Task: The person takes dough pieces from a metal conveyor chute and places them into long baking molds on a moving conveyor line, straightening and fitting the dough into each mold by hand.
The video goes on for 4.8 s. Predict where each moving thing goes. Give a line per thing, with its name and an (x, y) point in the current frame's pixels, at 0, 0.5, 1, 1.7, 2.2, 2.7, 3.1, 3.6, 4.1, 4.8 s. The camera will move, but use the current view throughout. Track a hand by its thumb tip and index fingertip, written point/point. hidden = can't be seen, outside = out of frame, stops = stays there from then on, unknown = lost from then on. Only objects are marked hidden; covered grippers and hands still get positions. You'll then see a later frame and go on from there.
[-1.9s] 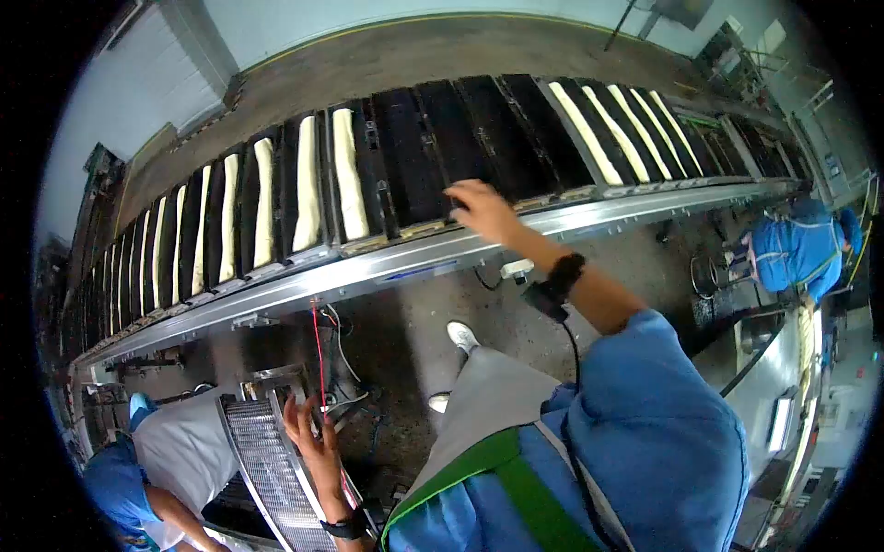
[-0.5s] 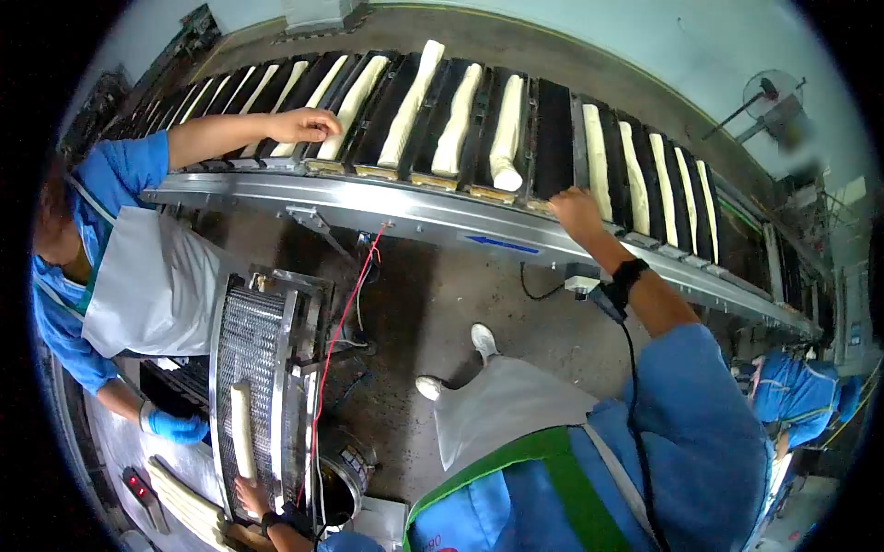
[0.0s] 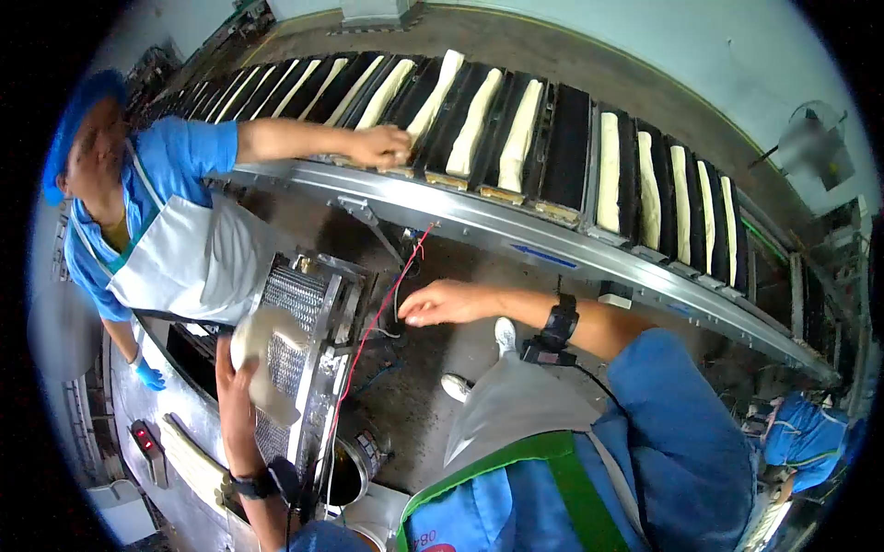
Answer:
long pale dough log: (262, 356) (554, 73) (581, 135) (583, 160) stops
long pale dough log: hidden hidden hidden hidden hidden hidden (264, 504) (264, 504) (264, 504) (260, 444)
left hand: (248, 360)/(239, 336) (574, 54)/(556, 47) (562, 184)/(564, 179) (479, 216)/(482, 205) (486, 235)/(488, 217) (478, 274)/(484, 252) (434, 356)/(428, 334) (340, 479)/(326, 468) (329, 490)/(314, 481) (275, 471)/(269, 470)
right hand: (413, 325)/(403, 318) (602, 208)/(592, 204) (644, 212)/(638, 211) (723, 262)/(735, 263) (699, 257)/(714, 252) (681, 248)/(694, 234) (536, 240)/(530, 214) (475, 267)/(468, 244) (529, 247)/(532, 225) (626, 250)/(627, 228)

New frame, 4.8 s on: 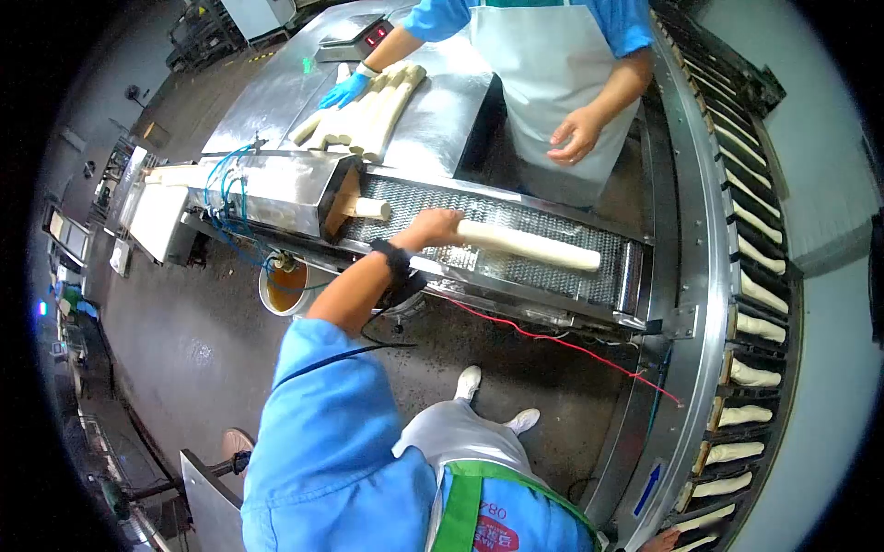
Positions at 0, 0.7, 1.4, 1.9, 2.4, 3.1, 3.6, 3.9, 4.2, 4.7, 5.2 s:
long pale dough log: (525, 244) (380, 36) (435, 230) hidden hidden hidden hidden hidden hidden hidden hidden
bunch of dough logs: hidden hidden hidden hidden (370, 117) (370, 117) (378, 120) (415, 109) (405, 116) (602, 401) hidden
left hand: (460, 242)/(454, 229) (358, 25)/(358, 19) (387, 187)/(409, 181) (537, 265)/(556, 252) (481, 373)/(491, 353) (346, 151)/(346, 149) (360, 142)/(360, 143) (419, 134)/(418, 139) (383, 110)/(395, 113) (573, 507)/(603, 424) unknown
right hand: (664, 531)/(680, 528) (669, 494)/(679, 494) (664, 528)/(666, 532) (640, 545)/(657, 550) (629, 459)/(640, 443) (373, 190)/(380, 185) (380, 138)/(394, 145) (418, 136)/(435, 137) (402, 121)/(413, 111) outside unknown

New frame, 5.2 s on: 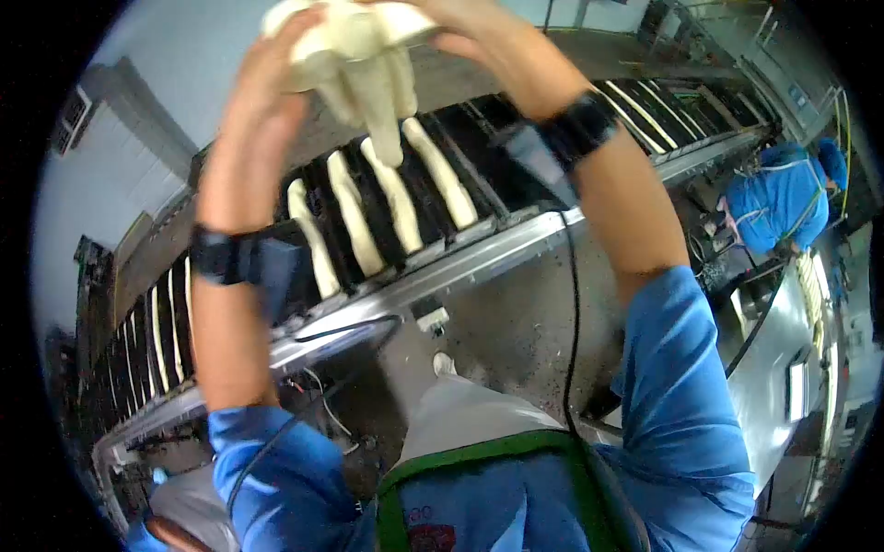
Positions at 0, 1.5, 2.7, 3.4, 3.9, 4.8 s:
bunch of dough logs: (355, 58) (528, 147) (522, 152) (536, 130) (511, 139) (518, 130)
left hand: (307, 21)/(315, 18) (509, 197)/(491, 195) (475, 136)/(466, 129) (552, 165)/(543, 168) (505, 114)/(496, 104) (601, 473)/(585, 483)
right hand: (345, 1)/outside (575, 162)/(565, 169) (501, 127)/(494, 115) (630, 157)/(617, 151) (664, 157)/(653, 146) (632, 172)/(625, 172)

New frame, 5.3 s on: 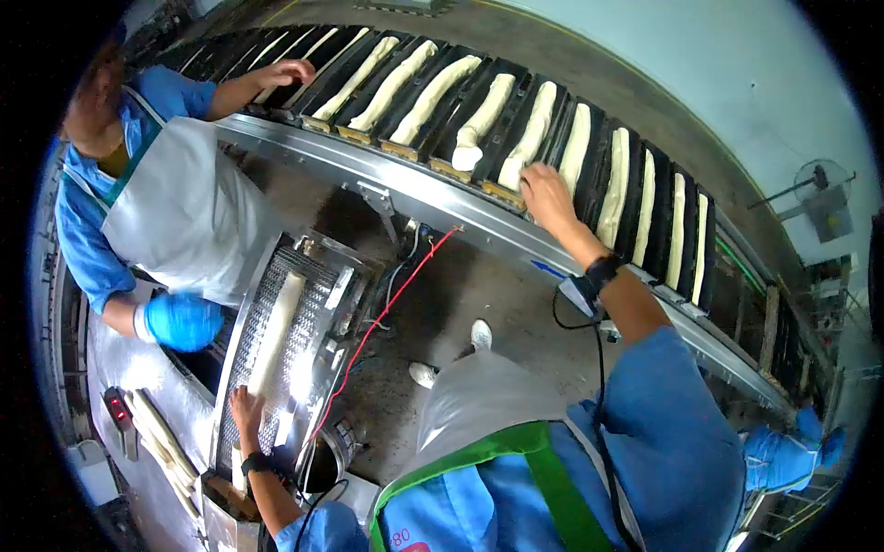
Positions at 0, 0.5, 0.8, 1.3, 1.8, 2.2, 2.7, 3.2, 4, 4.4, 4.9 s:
long pale dough log: (276, 335) (268, 406) (283, 419) (547, 229) (795, 313) (782, 330) (746, 299) (674, 243) stops
long pale dough log: hidden hidden hidden hidden hidden hidden hidden (321, 502) (297, 456) (296, 486) (720, 300)
left hand: (259, 400)/(249, 391) (277, 460)/(254, 434) (300, 465)/(270, 438) (639, 387)/(656, 328) (652, 326)/(650, 318) (658, 309)/(653, 306) (666, 317)/(661, 311) (464, 392)/(457, 377) (292, 463)/(280, 457) (308, 449)/(303, 432) (533, 387)/(541, 354)
right hand: (525, 186)/(524, 170) (461, 140)/(463, 126) (432, 256)/(428, 248) (676, 353)/(654, 284) (804, 309)/(799, 299) (768, 340)/(760, 336) (710, 340)/(716, 329) (704, 329)/(709, 318) (589, 292)/(588, 271) (438, 393)/(423, 378) (690, 273)/(674, 239)

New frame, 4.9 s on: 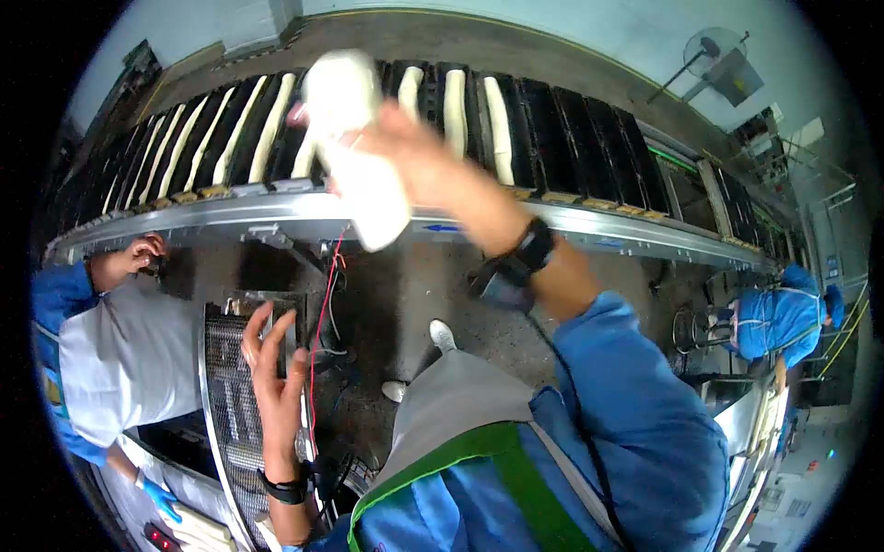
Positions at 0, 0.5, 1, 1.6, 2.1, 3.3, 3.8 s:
long pale dough log: (352, 141) (548, 126) (537, 114) (546, 139) stops
long pale dough log: hidden hidden (253, 485) (253, 301) (633, 65) (604, 150) (573, 156)
left hand: (298, 357)/(286, 321) (270, 495)/(244, 483) (266, 509)/(250, 505) (238, 342)/(207, 301) (350, 286)/(353, 273) (267, 507)/(242, 513) (265, 531)/(251, 540)
right hand: (341, 142)/(334, 123) (561, 177)/(554, 158) (540, 159)/(540, 142) (287, 320)/(265, 291) (667, 85)/(662, 75) (594, 172)/(604, 172) (476, 181)/(486, 175)

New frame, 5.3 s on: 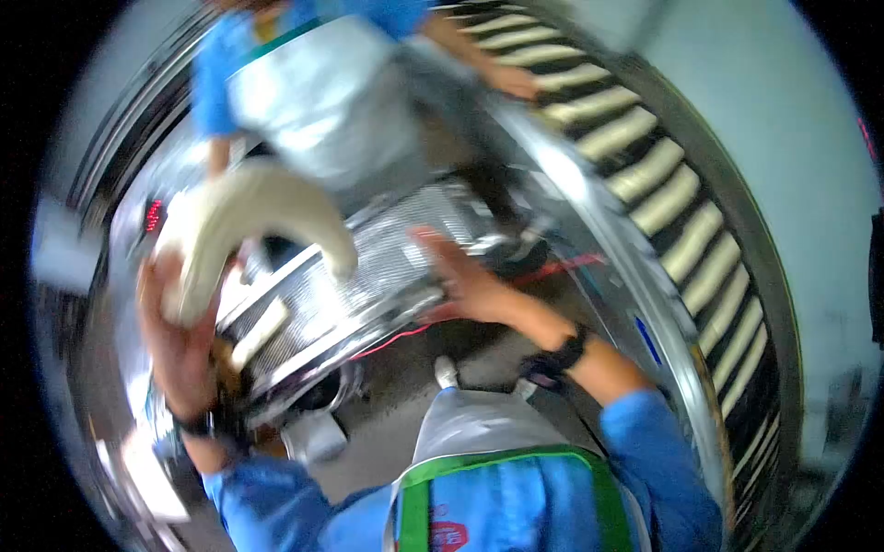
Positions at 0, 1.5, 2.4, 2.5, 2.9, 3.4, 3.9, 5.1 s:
long pale dough log: (251, 207) (748, 357) (722, 407) stops
long pale dough log: hidden hidden (253, 385) (262, 376) (316, 384) (805, 420) (743, 380) (720, 368)
left hand: (183, 276)/(171, 242) (644, 303)/(636, 303) (286, 385)/(270, 368) (269, 378)/(262, 364) (293, 393)/(295, 376) (649, 381)/(674, 349) (626, 403)/(632, 394) (619, 496)/(622, 488)
right hand: (432, 319)/(425, 238) (725, 403)/(734, 389) (667, 326)/(677, 309) (620, 317)/(625, 297) (350, 392)/(353, 363) (802, 446)/(808, 399) (724, 402)/(718, 395) (735, 356)/(741, 346)

